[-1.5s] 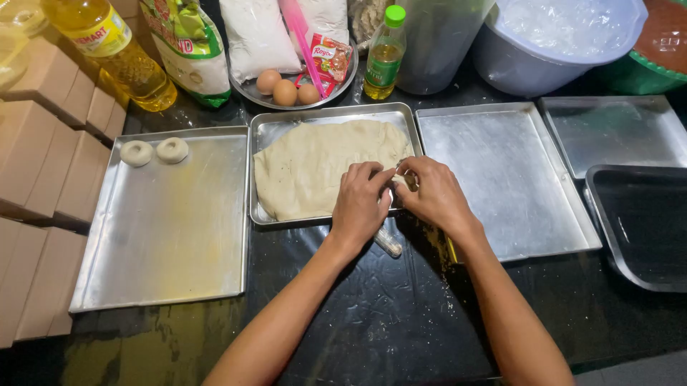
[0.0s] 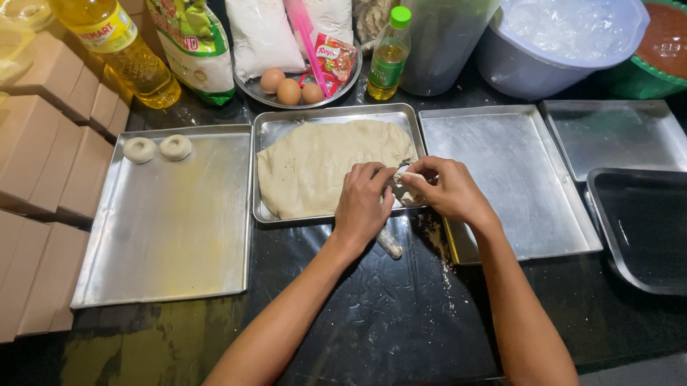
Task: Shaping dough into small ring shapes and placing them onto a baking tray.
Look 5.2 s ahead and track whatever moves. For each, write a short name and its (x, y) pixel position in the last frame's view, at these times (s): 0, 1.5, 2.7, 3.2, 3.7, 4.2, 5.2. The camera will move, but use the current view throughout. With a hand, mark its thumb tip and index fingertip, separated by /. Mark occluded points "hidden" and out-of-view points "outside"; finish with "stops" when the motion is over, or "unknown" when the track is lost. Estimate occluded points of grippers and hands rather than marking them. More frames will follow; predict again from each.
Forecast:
small piece of dough: (409, 180) (420, 160) hidden (419, 174) (418, 177) (424, 170) (435, 176)
left hand: (389, 191)/(395, 171) (385, 176)/(379, 164) (393, 185)/(388, 178) (389, 184)/(390, 174) (396, 187)/(392, 177) (394, 182)/(388, 178) (380, 181)/(378, 179)
right hand: (404, 177)/(409, 177) (415, 156)/(404, 142) (439, 135)/(432, 176) (394, 171)/(403, 166) (397, 176)/(403, 171) (410, 161)/(409, 156) (412, 156)/(418, 192)

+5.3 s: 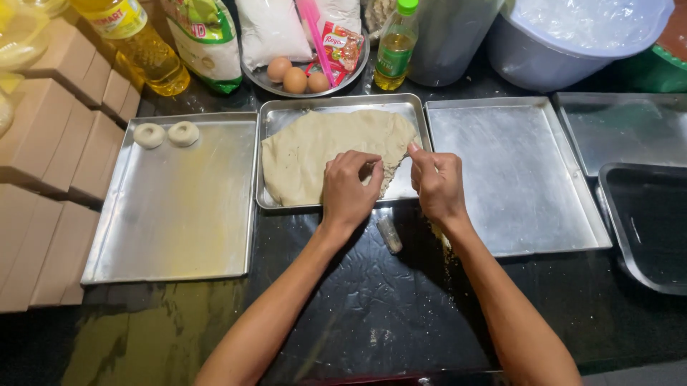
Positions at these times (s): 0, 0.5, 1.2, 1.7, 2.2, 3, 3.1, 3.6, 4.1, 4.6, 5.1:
small piece of dough: (427, 170) (370, 193) (344, 207) (345, 208) (335, 214) (334, 208) stops
left hand: (380, 165)/(378, 161) (343, 185)/(340, 174) (319, 178)/(328, 179) (333, 187)/(356, 235) (343, 194)/(354, 216) (345, 197)/(355, 207) (345, 197)/(355, 207) (345, 198)/(355, 208) (337, 192)/(354, 212) (336, 195)/(356, 211) (339, 196)/(352, 205)
right hand: (414, 147)/(426, 185) (356, 191)/(364, 182) (334, 220)/(335, 197) (332, 218)/(322, 187) (332, 239)/(322, 188) (338, 235)/(330, 187) (339, 235)/(330, 187) (338, 236)/(327, 188) (337, 226)/(329, 190) (339, 227)/(324, 191) (337, 228)/(325, 186)

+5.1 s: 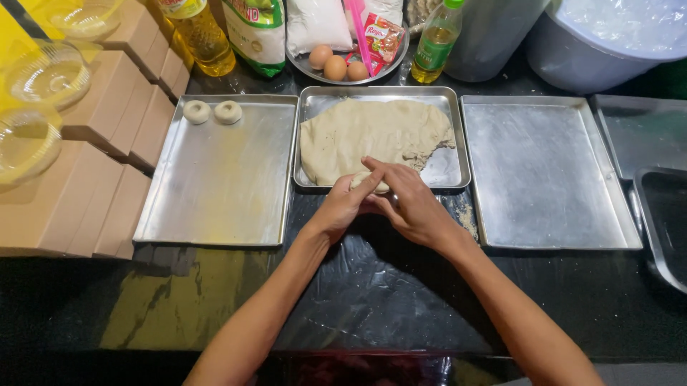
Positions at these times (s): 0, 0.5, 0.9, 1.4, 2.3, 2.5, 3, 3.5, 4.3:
left hand: (376, 173)/(387, 184) (384, 179)/(393, 182) (373, 171)/(387, 176) (364, 167)/(388, 176) (382, 181)/(389, 179) (376, 177)/(385, 178) (387, 193)/(386, 177) (383, 188)/(386, 185) (381, 185)/(385, 209)
right hand: (372, 202)/(365, 161) (374, 208)/(373, 151) (366, 208)/(373, 151) (374, 193)/(371, 159) (368, 201)/(372, 143) (365, 200)/(371, 143) (368, 198)/(378, 143) (368, 210)/(371, 161) (369, 222)/(368, 170)

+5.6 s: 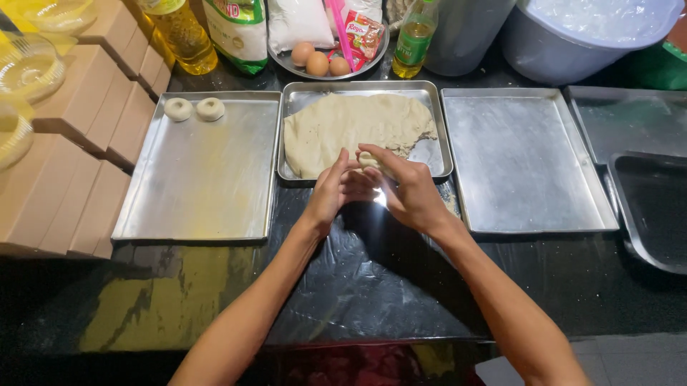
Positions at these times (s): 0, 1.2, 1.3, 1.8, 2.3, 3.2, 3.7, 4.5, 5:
small piece of dough: (369, 161) (372, 177) (372, 179) (378, 163) (374, 170) (358, 174) (366, 171) (371, 155) (372, 158)
left hand: (341, 151)/(370, 170) (339, 152)/(368, 159) (337, 152)/(363, 160) (342, 151)/(367, 158) (348, 154)/(365, 165) (362, 156)/(377, 175) (361, 150)/(383, 169) (383, 145)/(383, 153) (387, 150)/(386, 157)
right hand: (371, 175)/(362, 145) (378, 161)/(359, 172) (372, 165)/(355, 155) (358, 192)/(356, 141) (361, 180)/(365, 154) (355, 197)/(357, 143) (366, 182)/(358, 157) (396, 148)/(395, 125) (395, 144)/(395, 134)

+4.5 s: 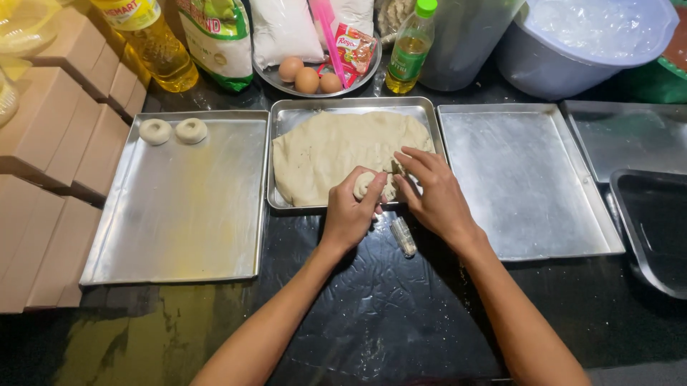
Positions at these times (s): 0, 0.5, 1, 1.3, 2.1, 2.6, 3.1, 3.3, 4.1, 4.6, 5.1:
small piece of dough: (371, 187) (372, 190) (371, 189) (370, 189) (368, 192) (372, 197) (354, 186) (349, 198) (352, 201) (348, 208) (346, 209)
left hand: (385, 177)/(384, 184) (389, 182)/(388, 188) (387, 184)/(385, 180) (380, 180)/(385, 181) (376, 178)/(385, 188) (375, 181)/(391, 188) (379, 185)/(375, 177) (360, 181)/(377, 188) (358, 188)/(373, 190) (367, 203)/(376, 211) (363, 197)/(373, 203)
right hand: (399, 179)/(397, 155) (397, 175)/(397, 165) (388, 191)/(385, 179) (388, 191)/(380, 178) (409, 180)/(402, 164) (404, 186)/(395, 158) (394, 185)/(383, 165) (382, 200)/(374, 173) (365, 220)/(344, 185) (355, 229)/(343, 181) (365, 212)/(361, 171)

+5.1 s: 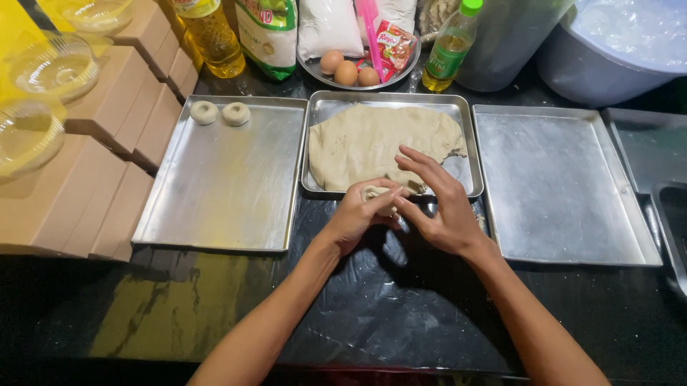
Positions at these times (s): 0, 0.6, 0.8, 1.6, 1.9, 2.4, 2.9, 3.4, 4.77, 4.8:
left hand: (395, 187)/(404, 194) (386, 174)/(392, 201) (389, 176)/(396, 184) (390, 194)/(387, 178) (394, 180)/(399, 180) (370, 174)/(378, 186) (375, 174)/(404, 177) (356, 155)/(397, 157) (370, 171)/(431, 173) (373, 173)/(433, 174)
right hand: (396, 201)/(396, 160) (401, 191)/(392, 169) (408, 183)/(400, 165) (418, 174)/(409, 163) (416, 175)/(407, 165) (393, 197)/(389, 172) (404, 186)/(408, 184) (387, 198)/(385, 197) (379, 202)/(388, 142) (386, 195)/(394, 138)

